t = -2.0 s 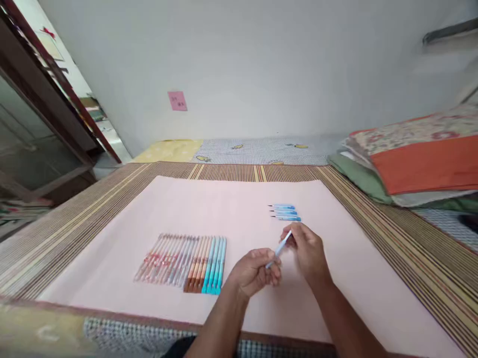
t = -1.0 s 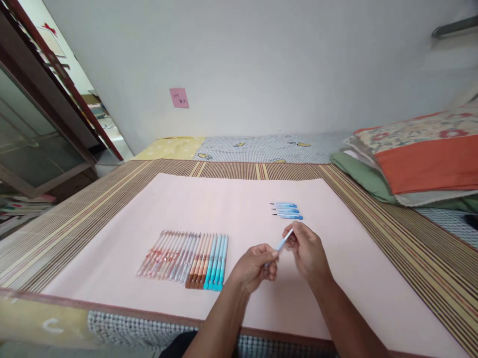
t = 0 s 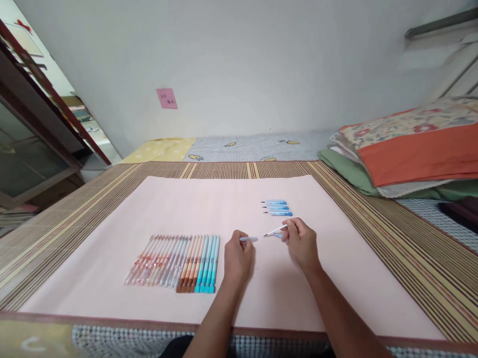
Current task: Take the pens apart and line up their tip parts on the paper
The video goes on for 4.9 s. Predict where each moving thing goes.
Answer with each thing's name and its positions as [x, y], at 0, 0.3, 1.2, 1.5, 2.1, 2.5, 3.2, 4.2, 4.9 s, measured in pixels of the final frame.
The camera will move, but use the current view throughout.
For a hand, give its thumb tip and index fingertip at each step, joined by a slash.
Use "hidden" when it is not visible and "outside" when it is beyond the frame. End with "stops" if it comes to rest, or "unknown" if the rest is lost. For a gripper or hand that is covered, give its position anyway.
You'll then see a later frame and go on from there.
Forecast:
pale blue pen grip section: [248, 239] [249, 237] [241, 235] [241, 236] [268, 231] [264, 232] [268, 230] [263, 232] [242, 226]
white pen refill: [276, 231] [279, 228] [274, 232] [264, 243] [259, 245] [259, 244] [260, 242] hidden [259, 245]
left hand: [251, 241]/[250, 242] [251, 233]/[245, 237] [247, 232]/[242, 237] [246, 229]/[240, 235] [256, 251]/[256, 242] [251, 250]/[254, 253] [252, 250]/[255, 252] [262, 239]/[261, 230] [237, 222]/[234, 224]
right hand: [287, 220]/[282, 225] [292, 216]/[286, 224] [283, 220]/[277, 227] [268, 228]/[269, 231] [266, 230]/[265, 229] [264, 230]/[263, 231] [264, 232]/[265, 235] [267, 226]/[264, 223] [268, 226]/[265, 226]

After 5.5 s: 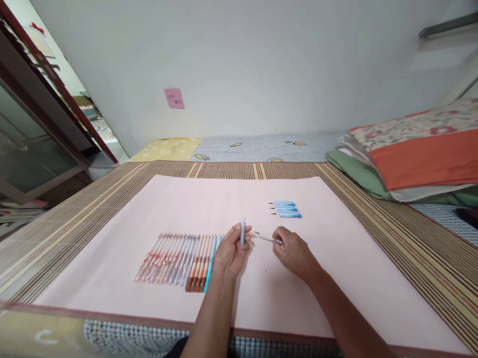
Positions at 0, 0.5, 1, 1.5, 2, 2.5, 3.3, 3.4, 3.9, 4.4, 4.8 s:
pale blue pen grip section: [243, 233] [254, 232] [250, 233] [251, 231] [252, 232] [251, 232] [273, 244] [267, 244] [261, 242] [264, 235] [258, 238]
white pen refill: [269, 239] [283, 226] [284, 228] [268, 230] [267, 233] [267, 233] [279, 231] [270, 225] [264, 222] [273, 226] [273, 231]
blue pen upper barrel: hidden [292, 237] [292, 237] [292, 237] [292, 237] [292, 237] [292, 237] [292, 237] [296, 232] [294, 225] [301, 228]
left hand: [243, 223]/[242, 226] [256, 229]/[254, 230] [257, 230]/[256, 227] [260, 231]/[259, 227] [263, 232]/[262, 229] [263, 231]/[262, 230] [277, 243]/[279, 246] [272, 237]/[276, 239] [268, 235]/[269, 237] [268, 236]/[268, 234] [266, 239]/[268, 236]
right hand: [276, 241]/[275, 243] [292, 221]/[290, 225] [290, 222]/[289, 227] [274, 229]/[268, 226] [272, 230]/[271, 244] [273, 229]/[272, 241] [290, 223]/[279, 221] [304, 218]/[295, 215] [292, 235]/[296, 236] [292, 227]/[290, 227] [292, 230]/[292, 228]

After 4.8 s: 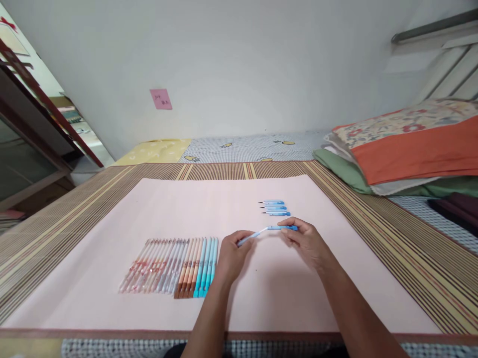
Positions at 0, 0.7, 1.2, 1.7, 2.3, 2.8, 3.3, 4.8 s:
pale blue pen grip section: [247, 239] [258, 249] [257, 243] [259, 244] [261, 241] [260, 258] stops
blue pen upper barrel: [283, 228] [279, 233] [275, 224] [272, 223] [271, 220] [267, 223] [268, 224] [271, 232]
left hand: [254, 239]/[257, 236] [261, 242]/[269, 257] [268, 245]/[258, 246] [270, 244]/[258, 246] [267, 240]/[264, 249] [265, 243]/[263, 253] [267, 242]/[265, 253] [268, 246]/[274, 258]
right hand: [280, 229]/[280, 226] [274, 235]/[270, 233] [259, 234]/[266, 239] [261, 232]/[266, 238] [263, 231]/[264, 238] [262, 235]/[260, 240] [260, 235]/[268, 243] [276, 224]/[268, 213]

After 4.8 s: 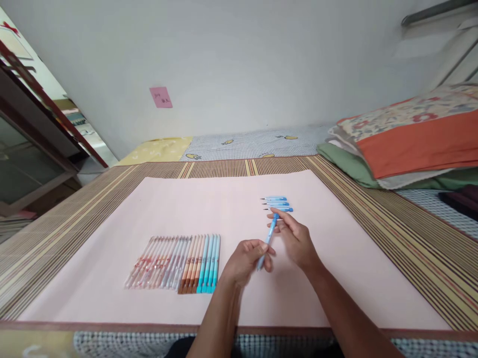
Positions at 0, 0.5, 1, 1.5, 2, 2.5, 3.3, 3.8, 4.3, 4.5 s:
pale blue pen grip section: [263, 258] [262, 256] [248, 248] [226, 244] [231, 244] [226, 248] [222, 251] stops
blue pen upper barrel: [273, 228] [273, 226] [258, 241] [248, 253] [236, 270] [232, 274] [221, 276] stops
left hand: [269, 242]/[276, 254] [268, 241]/[277, 254] [250, 252]/[249, 265] [219, 231]/[218, 229] [195, 218]/[197, 222] [197, 220]/[200, 222] [198, 221]/[201, 222] [199, 219]/[199, 223] [190, 223]/[190, 238] [232, 230]/[231, 240]
right hand: [278, 220]/[269, 209] [283, 219]/[275, 207] [261, 245]/[254, 246] [242, 254]/[249, 264] [246, 256]/[240, 246] [240, 278]/[227, 280] [229, 294]/[221, 294] [226, 299]/[224, 290] [285, 222]/[284, 223] [298, 219]/[293, 213]

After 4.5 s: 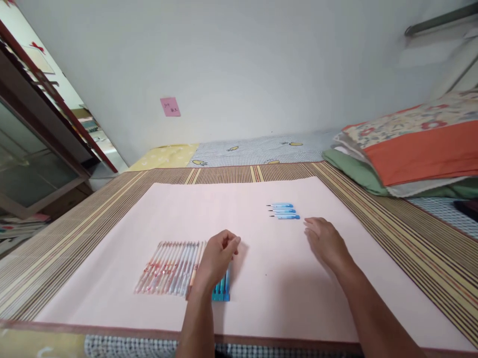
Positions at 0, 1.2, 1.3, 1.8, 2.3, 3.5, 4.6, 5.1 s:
pale blue pen grip section: [285, 217] [287, 234] [288, 236] [292, 241] [292, 241] [259, 273] [258, 249] [257, 247]
white pen refill: [279, 217] [282, 232] [284, 234] [287, 240] [288, 241] [293, 242] [296, 236] [295, 235]
blue pen upper barrel: [291, 218] [292, 236] [294, 239] [299, 246] [300, 253] stops
left hand: [240, 237]/[238, 247] outside outside outside outside [253, 272]/[258, 278] [255, 251]/[253, 247] [254, 248]/[251, 246]
right hand: [306, 227]/[300, 220] [296, 233]/[289, 232] [297, 237]/[290, 236] [308, 244]/[298, 242] [306, 240]/[301, 241] [307, 238]/[299, 234] [311, 227]/[305, 232] [309, 229]/[302, 233]

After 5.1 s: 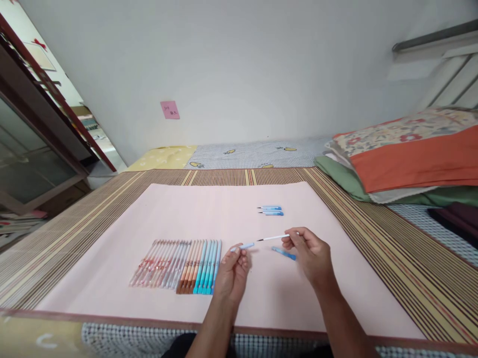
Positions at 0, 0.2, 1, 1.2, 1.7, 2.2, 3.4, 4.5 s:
white pen refill: [278, 237] [273, 240] [258, 248] [257, 249] [252, 240] [257, 240] [256, 245] [253, 244]
blue pen upper barrel: [285, 254] [285, 254] [285, 254] [285, 254] [285, 254] [280, 243] [254, 254] [252, 250]
left hand: [241, 248]/[240, 247] [242, 248]/[240, 247] [246, 252]/[244, 249] [245, 251]/[244, 250] [243, 252]/[242, 252] [242, 251]/[240, 249] [245, 252]/[249, 244] [243, 252]/[249, 248]
right hand: [290, 231]/[285, 235] [288, 232]/[282, 237] [264, 243]/[257, 249] [263, 244]/[258, 255] [282, 238]/[275, 234] [279, 244]/[280, 245] [254, 249]/[254, 249] [270, 240]/[266, 241]

